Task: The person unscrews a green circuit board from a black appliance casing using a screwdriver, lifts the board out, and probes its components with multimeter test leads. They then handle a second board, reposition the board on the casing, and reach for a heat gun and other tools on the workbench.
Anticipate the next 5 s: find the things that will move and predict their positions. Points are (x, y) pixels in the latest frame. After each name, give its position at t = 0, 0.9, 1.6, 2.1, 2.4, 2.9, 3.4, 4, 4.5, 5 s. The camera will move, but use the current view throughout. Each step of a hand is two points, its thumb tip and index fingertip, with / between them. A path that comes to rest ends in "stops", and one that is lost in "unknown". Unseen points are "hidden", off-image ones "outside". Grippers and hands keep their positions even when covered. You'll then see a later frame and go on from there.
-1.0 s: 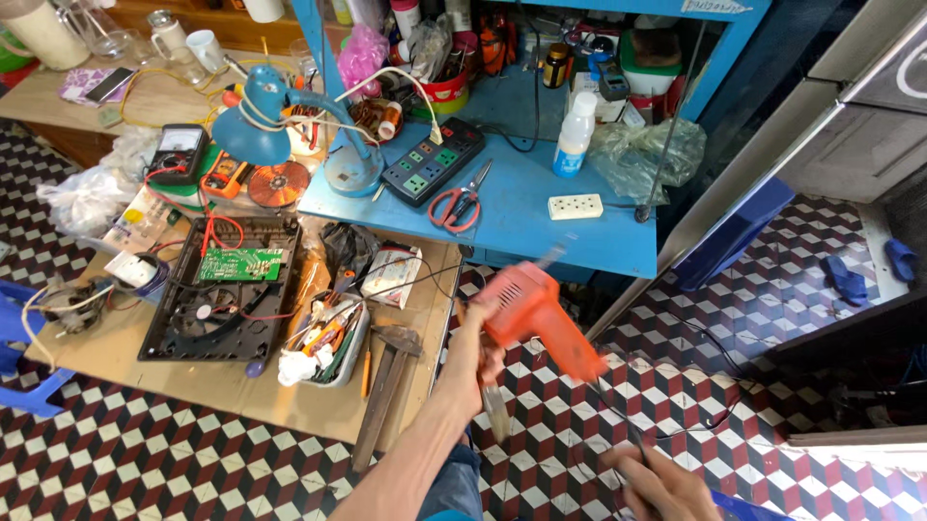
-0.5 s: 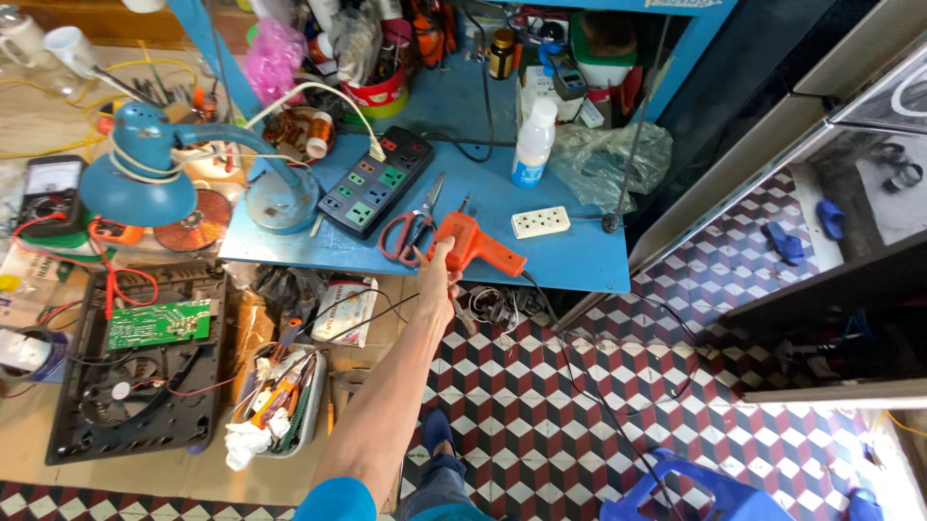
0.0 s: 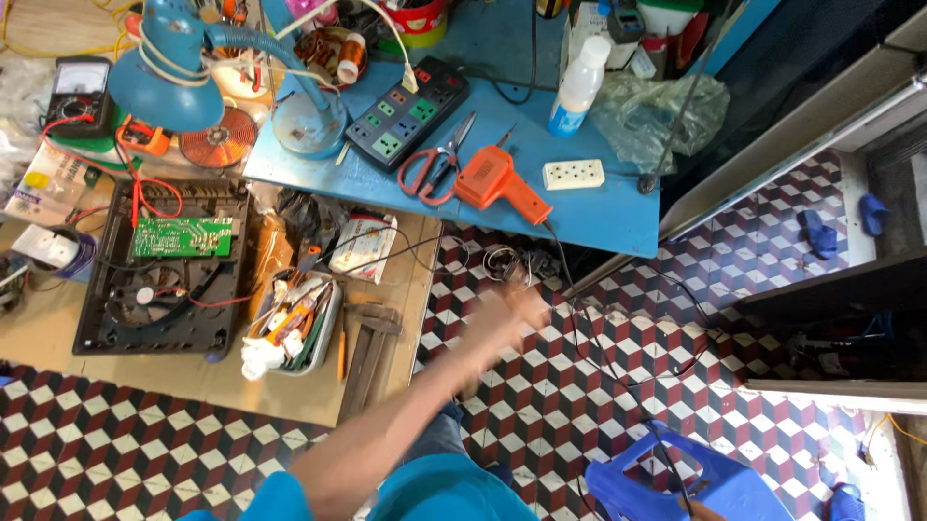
orange soldering gun: (495, 179) (495, 179) (495, 179) (495, 179) (495, 179) (495, 179) (478, 194) (456, 204) (451, 191) (467, 210)
soldering iron with orange-brown handle: (485, 355) (312, 287) (452, 367) (429, 372) (423, 337) (443, 230) (449, 210) (390, 382) (322, 264) (356, 301)
black power plug with cord: hidden hidden (673, 251) (610, 192) (606, 197) (587, 209) (577, 201) (562, 194) (562, 194) hidden
left hand: (536, 311)/(542, 317) (334, 268)/(354, 277) (464, 367)/(455, 362) (444, 366)/(438, 363) (441, 331)/(438, 325) (465, 226)/(431, 204) (479, 221)/(438, 190) (367, 353)/(378, 352) (339, 270)/(322, 259) (361, 289)/(345, 303)

